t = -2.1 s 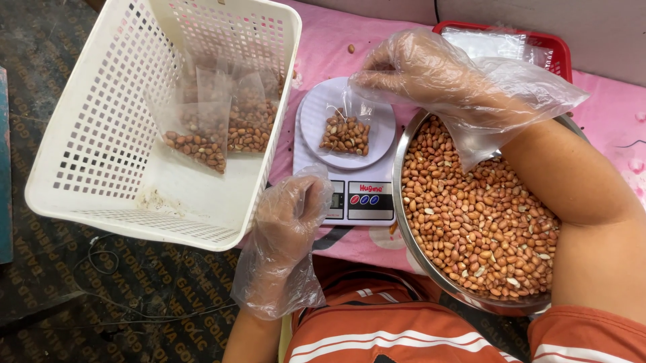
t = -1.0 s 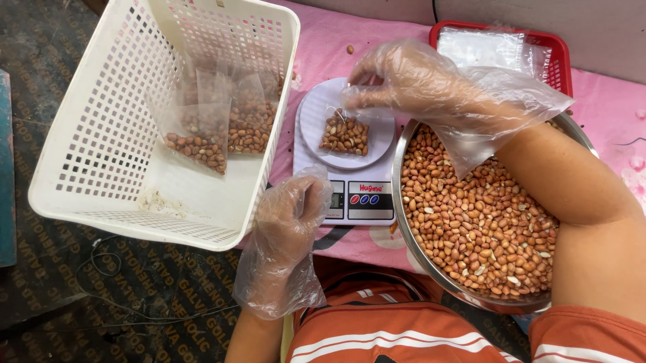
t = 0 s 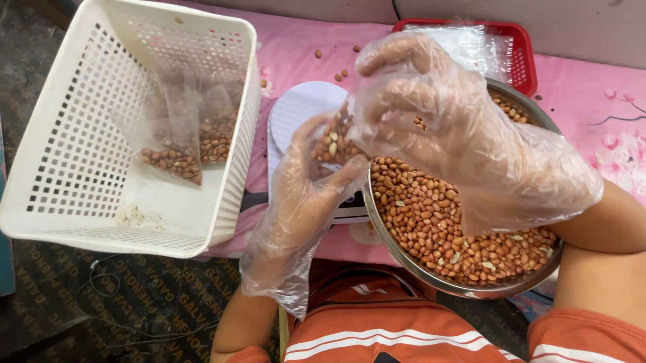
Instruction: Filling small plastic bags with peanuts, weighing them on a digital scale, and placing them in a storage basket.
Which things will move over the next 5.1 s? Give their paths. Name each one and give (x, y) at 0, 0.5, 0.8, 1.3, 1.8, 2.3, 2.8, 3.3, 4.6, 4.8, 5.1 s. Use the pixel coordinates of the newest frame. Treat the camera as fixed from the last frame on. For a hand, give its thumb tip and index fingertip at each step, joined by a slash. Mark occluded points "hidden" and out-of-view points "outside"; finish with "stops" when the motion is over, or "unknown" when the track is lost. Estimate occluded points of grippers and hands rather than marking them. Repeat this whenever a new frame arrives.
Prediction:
small clear bag of peanuts: (337, 141) (419, 150) (436, 161) (438, 164) (455, 173) (461, 181) (472, 186) (478, 193) (432, 160) (411, 165) (397, 162)
left hand: (362, 165)/(328, 120) (452, 154)/(443, 150) (476, 147)/(451, 164) (472, 142)/(455, 154) (503, 141)/(470, 160) (500, 143)/(466, 166) (501, 155)/(470, 175) (524, 147)/(504, 169) (432, 161)/(425, 159) (413, 165)/(412, 157) (388, 168)/(385, 160)
right hand: (371, 127)/(368, 104) (464, 147)/(440, 130) (471, 150)/(435, 141) (459, 165)/(433, 153) (467, 191)/(452, 183) (472, 182)/(459, 172) (488, 179)/(462, 164) (486, 177)/(467, 162) (441, 173)/(438, 150) (499, 142)/(422, 154) (414, 158)/(409, 146)

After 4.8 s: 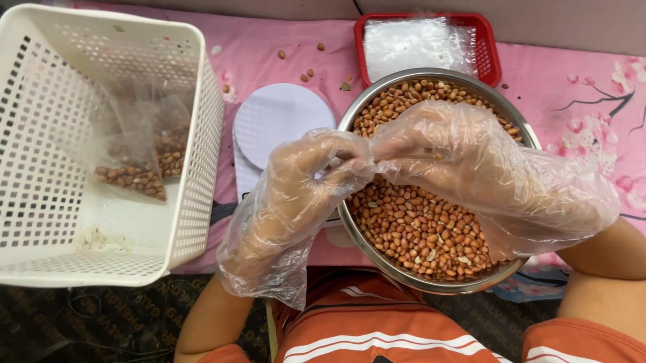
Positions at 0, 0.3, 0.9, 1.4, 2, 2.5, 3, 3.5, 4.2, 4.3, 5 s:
small clear bag of peanuts: (370, 166) (358, 164) (275, 155) (279, 144) (279, 142) (279, 142) (270, 137) (248, 166) (111, 138) (103, 165) (140, 186)
left hand: (370, 167)/(369, 159) (344, 173)/(340, 165) (254, 211)/(255, 212) (238, 214)/(247, 221) (239, 216)/(247, 223) (239, 215)/(248, 222) (262, 206)/(251, 191) (252, 172)/(253, 152) (283, 187)/(284, 176) (283, 192)/(284, 181) (258, 206)/(266, 201)
right hand: (456, 138)/(385, 152) (373, 159)/(367, 147) (272, 139)/(272, 134) (278, 109)/(278, 103) (279, 101)/(286, 94) (279, 103)/(286, 92) (264, 117)/(274, 109) (237, 170)/(239, 158) (103, 140)/(95, 137) (82, 167)/(76, 165) (101, 148)/(117, 144)

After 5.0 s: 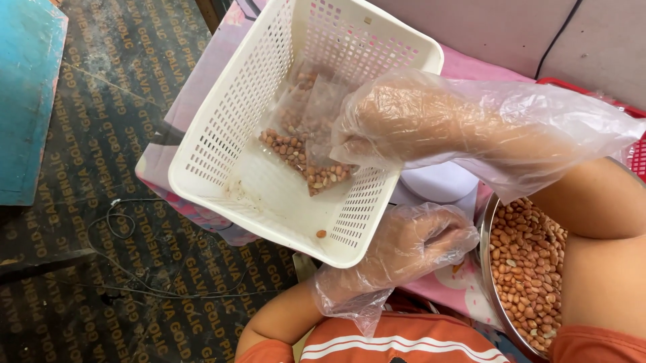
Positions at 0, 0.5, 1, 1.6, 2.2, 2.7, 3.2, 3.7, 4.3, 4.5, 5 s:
small clear bag of peanuts: (326, 164) (345, 151) stops
small clear plastic bag: hidden hidden hidden hidden (596, 121) outside outside outside outside outside outside
left hand: (469, 235)/(468, 231) (473, 231)/(475, 223) (547, 230)/(545, 223) (640, 230)/(620, 215) (607, 228)/(607, 205) (638, 228)/(619, 208) outside outside outside outside outside
right hand: (338, 125)/(339, 123) (392, 131)/(388, 119) (616, 184)/(616, 159) outside (609, 120)/(613, 103) outside outside outside outside outside outside

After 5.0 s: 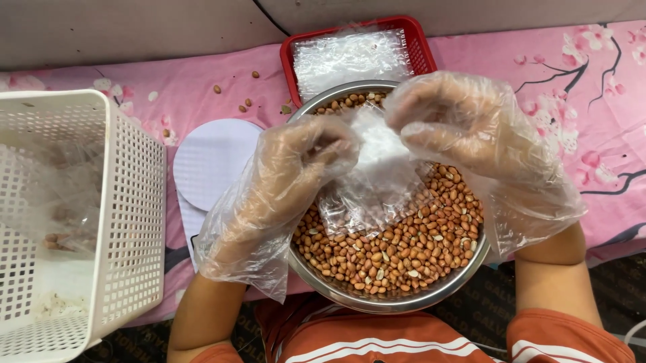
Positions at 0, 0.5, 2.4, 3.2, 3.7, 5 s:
small clear plastic bag: (371, 146) (369, 191) (377, 167) (381, 178) (377, 166) (363, 180)
empty clear plastic bag: (382, 171) (385, 199) stops
left hand: (353, 159)/(357, 149) (369, 172)/(356, 123) (352, 168)/(350, 169) (369, 182)/(362, 182) (362, 175)/(359, 179) (345, 165)/(343, 158)
right hand: (402, 134)/(396, 117) (383, 174)/(409, 161) (436, 119)/(421, 123) (416, 151)/(400, 134) (406, 167)/(385, 139) (416, 167)/(390, 140)

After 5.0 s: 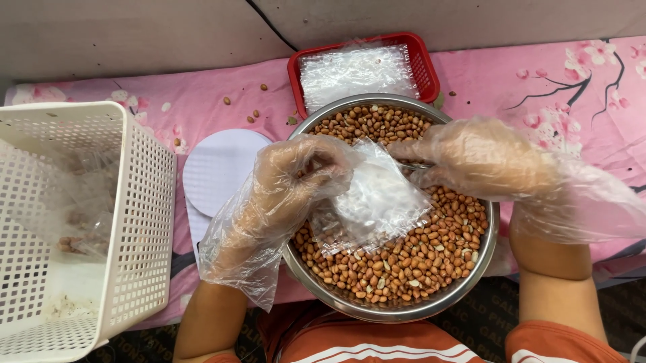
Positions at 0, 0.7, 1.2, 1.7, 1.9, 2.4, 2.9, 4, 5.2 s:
metal spoon: (406, 164) (392, 132) (504, 63) (514, 70) (507, 77) (503, 77) (421, 122) (438, 98) (397, 142)
small clear plastic bag: (365, 190) (366, 190) (367, 187) (367, 187) (367, 189) (368, 188) (368, 191) (361, 171) (353, 168)
left hand: (348, 175)/(346, 168) (350, 171)/(349, 172) (352, 171)/(350, 170) (349, 169)/(349, 174) (353, 174)/(351, 173) (351, 171)/(349, 171) (357, 182)/(352, 172) (329, 160)/(346, 159) (329, 159)/(333, 164)
right hand: (419, 177)/(394, 151) (413, 150)/(413, 137) (461, 77)/(450, 91) (483, 76)/(453, 95) (476, 83)/(449, 96) (468, 85)/(441, 98) (399, 126)/(391, 157) (421, 104)/(404, 123) (406, 148)/(395, 151)

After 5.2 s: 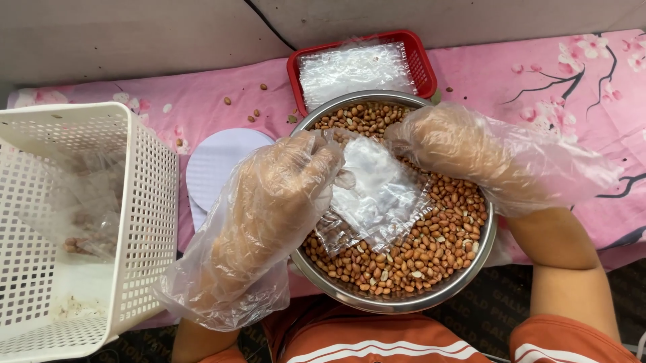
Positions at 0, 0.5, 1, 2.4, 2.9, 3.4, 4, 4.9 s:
metal spoon: (394, 139) (438, 109) (407, 110) (433, 94) (391, 107) (414, 82) (400, 130) (395, 105)
small clear plastic bag: (351, 163) (361, 156) (361, 162) (359, 151) (363, 155) (358, 148) (358, 151) (368, 158)
left hand: (327, 156)/(332, 161) (331, 153)/(344, 141) (349, 150)/(350, 147) (342, 151)/(340, 145) (343, 148)/(342, 146) (332, 145)/(348, 141) (342, 150)/(345, 147) (353, 148)/(354, 150)
right hand: (403, 144)/(392, 148) (447, 116)/(438, 98) (437, 110)/(423, 86) (445, 102)/(441, 91) (431, 102)/(404, 97) (418, 73)/(429, 61) (414, 140)/(397, 129) (429, 111)/(402, 86)

